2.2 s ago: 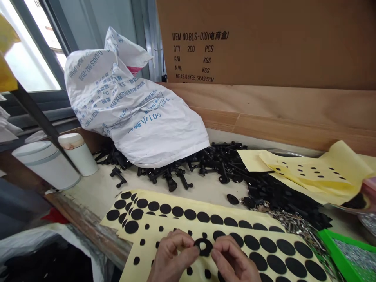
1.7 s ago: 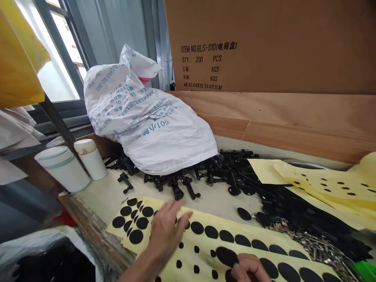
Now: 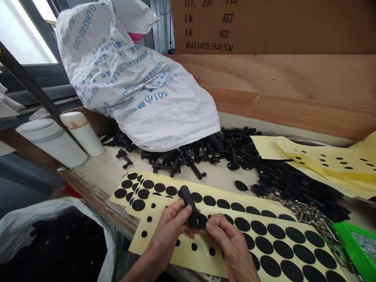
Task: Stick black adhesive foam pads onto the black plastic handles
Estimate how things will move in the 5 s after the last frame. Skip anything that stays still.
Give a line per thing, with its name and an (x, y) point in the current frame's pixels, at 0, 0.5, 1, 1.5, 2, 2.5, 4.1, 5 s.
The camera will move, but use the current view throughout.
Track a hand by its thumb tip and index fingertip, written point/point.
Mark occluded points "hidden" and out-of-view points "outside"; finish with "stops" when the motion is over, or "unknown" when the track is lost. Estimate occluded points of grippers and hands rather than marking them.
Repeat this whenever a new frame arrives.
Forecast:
black foam ring pad: (228, 222) (228, 222) (228, 222) (228, 222) (228, 222) (228, 222) (228, 222) (226, 233)
left hand: (193, 205)/(199, 206) (193, 205)/(199, 206) (193, 205)/(199, 206) (197, 215)/(198, 206) (195, 215)/(193, 204) (195, 214)/(193, 204) (175, 237)/(178, 221) (213, 232)/(218, 227)
right hand: (208, 219)/(209, 235) (206, 219)/(209, 235) (206, 219)/(209, 234) (207, 220)/(208, 235) (203, 221)/(205, 232) (204, 217)/(204, 229) (234, 221)/(231, 218) (232, 230)/(234, 241)

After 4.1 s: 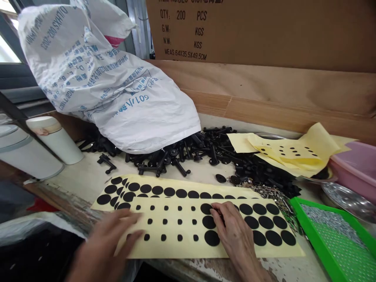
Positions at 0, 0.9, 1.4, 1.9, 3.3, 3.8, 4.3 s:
black foam ring pad: (206, 209) (205, 220) (205, 213) (220, 197) (194, 209) stops
black plastic handle: (180, 168) (180, 168) (180, 168) (183, 171) (186, 196) stops
left hand: (160, 231)/(162, 216) (196, 222)/(200, 217) (201, 211)/(200, 219) (192, 180)/(192, 176) (188, 192)/(193, 199) stops
right hand: (214, 209)/(212, 208) (211, 216)/(213, 226) (212, 209)/(213, 218) (229, 202)/(228, 203) (203, 205)/(202, 217) stops

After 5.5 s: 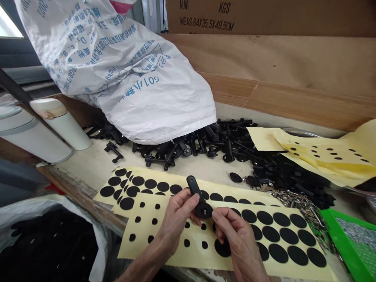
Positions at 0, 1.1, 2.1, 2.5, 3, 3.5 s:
black foam ring pad: (204, 211) (206, 212) (202, 212) (198, 220) (194, 224) hidden
black plastic handle: (197, 197) (198, 198) (195, 198) (190, 203) (188, 206) hidden
left hand: (200, 193)/(204, 202) (206, 205)/(207, 196) (203, 201)/(205, 203) (199, 217)/(201, 201) (190, 215)/(191, 203) (166, 247)/(169, 228)
right hand: (214, 210)/(213, 221) (214, 213)/(214, 224) (210, 208)/(202, 205) (206, 215)/(197, 209) (210, 221)/(198, 214) (229, 233)/(226, 230)

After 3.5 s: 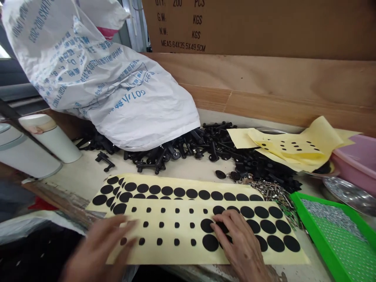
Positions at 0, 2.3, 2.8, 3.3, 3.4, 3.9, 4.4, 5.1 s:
black foam ring pad: (207, 226) hidden hidden hidden (219, 186) (222, 188) (211, 180) (201, 200)
black plastic handle: (159, 163) (157, 162) (167, 167) (169, 164) (168, 164) (171, 163) (193, 194) (181, 199)
left hand: (157, 242)/(160, 224) (158, 165)/(160, 161) (162, 168)/(172, 167) (168, 164)/(172, 166) (170, 170)/(171, 170) (168, 162)/(172, 163) (193, 193)/(198, 194) (183, 193)/(186, 196)

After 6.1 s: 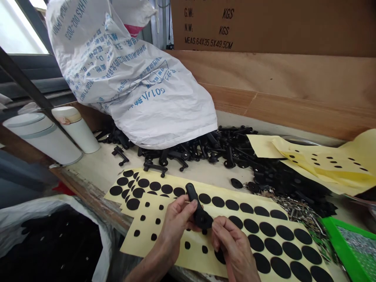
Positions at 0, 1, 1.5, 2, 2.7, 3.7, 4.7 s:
left hand: (198, 198)/(199, 205) (200, 199)/(201, 205) (199, 200)/(201, 205) (198, 199)/(201, 204) (203, 211)/(201, 201) (199, 206)/(201, 197) unknown
right hand: (214, 219)/(214, 237) (211, 217)/(211, 232) (209, 217)/(210, 232) (209, 217)/(210, 231) (209, 218)/(210, 232) (212, 211)/(205, 223) (236, 246)/(231, 244)

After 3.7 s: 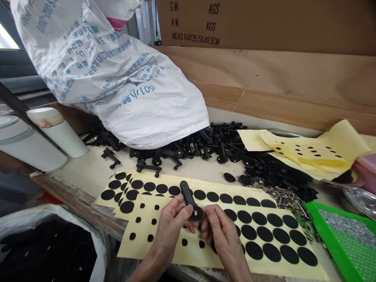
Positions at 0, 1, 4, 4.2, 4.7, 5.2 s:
black foam ring pad: (214, 247) (214, 247) (254, 182) (237, 176) (219, 210) (198, 217)
black plastic handle: (172, 160) (172, 160) (215, 205) (206, 205) (188, 203) (189, 203)
black plastic handle: hidden hidden (212, 185) (219, 197) stops
right hand: (207, 207)/(201, 219) (231, 238)/(226, 236) (229, 219)/(244, 191) (217, 213)/(232, 188) (226, 213)/(226, 226) (206, 214)/(206, 229)

